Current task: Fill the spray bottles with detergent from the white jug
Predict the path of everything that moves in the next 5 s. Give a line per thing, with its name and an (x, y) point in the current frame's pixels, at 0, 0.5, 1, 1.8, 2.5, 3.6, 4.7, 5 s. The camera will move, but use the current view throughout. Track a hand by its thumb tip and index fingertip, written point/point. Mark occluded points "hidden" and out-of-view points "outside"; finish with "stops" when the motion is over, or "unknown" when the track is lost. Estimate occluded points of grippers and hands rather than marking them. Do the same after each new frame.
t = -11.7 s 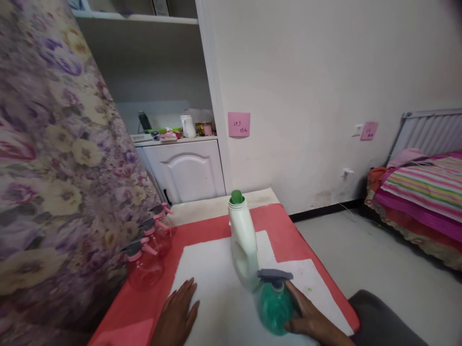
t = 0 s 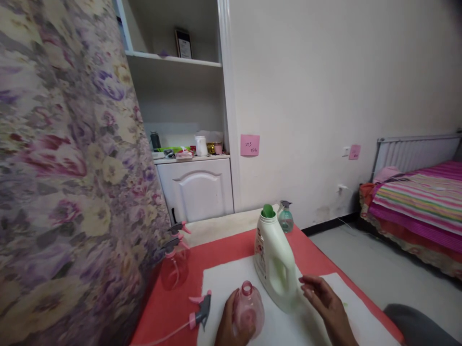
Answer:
clear pink bottle body: (248, 310) hidden hidden (248, 314) (246, 318) stops
white detergent jug: (274, 259) (275, 261) (287, 261) (296, 277) (306, 295) hidden hidden (312, 279)
right hand: (305, 290)/(303, 283) (282, 262)/(287, 279) (301, 252)/(309, 277) unknown

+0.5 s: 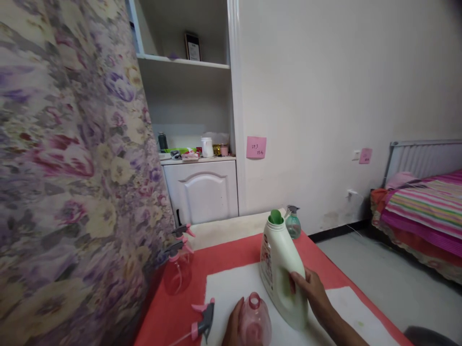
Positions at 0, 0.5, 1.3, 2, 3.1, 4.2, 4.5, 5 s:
white detergent jug: (283, 271) (297, 272) (308, 291) (320, 314) hidden hidden (328, 296) (328, 296)
right hand: (291, 272)/(297, 291) (312, 263)/(321, 291) unknown

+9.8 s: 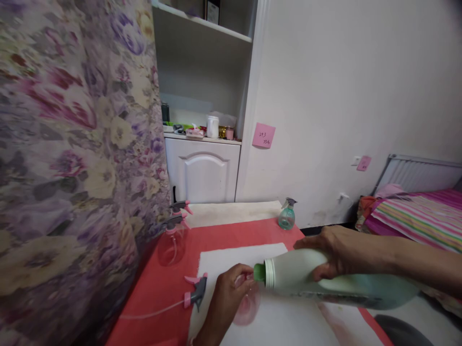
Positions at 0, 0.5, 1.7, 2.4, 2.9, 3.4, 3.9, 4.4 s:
clear pink bottle body: (246, 304) (247, 304) (246, 303) (247, 305) (246, 301) (247, 294) (246, 297) (244, 302)
white detergent jug: (333, 281) (333, 281) (333, 281) (338, 302) (325, 279) (266, 244) stops
left hand: (253, 283)/(258, 278) (254, 282)/(258, 277) (254, 281)/(258, 277) (254, 282)/(258, 277) (251, 279)/(254, 273) (249, 286)/(251, 272) (249, 293)/(248, 272) (195, 303)/(198, 298)
right hand: (316, 282)/(302, 261) (316, 280)/(303, 262) (317, 281)/(304, 262) (321, 289)/(304, 263) (317, 250)/(306, 235) (275, 238)/(284, 223) (288, 287)/(291, 267) (248, 327)/(253, 275)

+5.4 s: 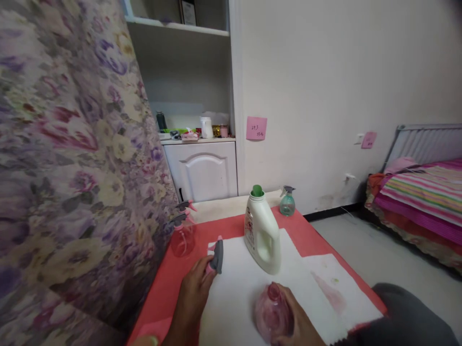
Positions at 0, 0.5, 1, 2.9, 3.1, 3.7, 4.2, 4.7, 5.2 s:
clear pink bottle body: (272, 314) (273, 313) hidden (281, 318) (289, 325) (287, 327) (284, 324) (292, 327) (291, 322)
gray and pink spray head with tube: (216, 259) (228, 255) (266, 250) (267, 278) (268, 276) (269, 278) (270, 274) (277, 270) (271, 271)
left hand: (214, 271)/(215, 260) (245, 267)/(229, 252) (280, 265)/(263, 251) (282, 294)/(273, 279) (281, 296)/(275, 279) (282, 306)/(268, 274) (277, 303)/(263, 277) (286, 281)/(281, 265) (283, 280)/(273, 281)
right hand: (281, 342)/(272, 287) (274, 327)/(273, 285) unknown

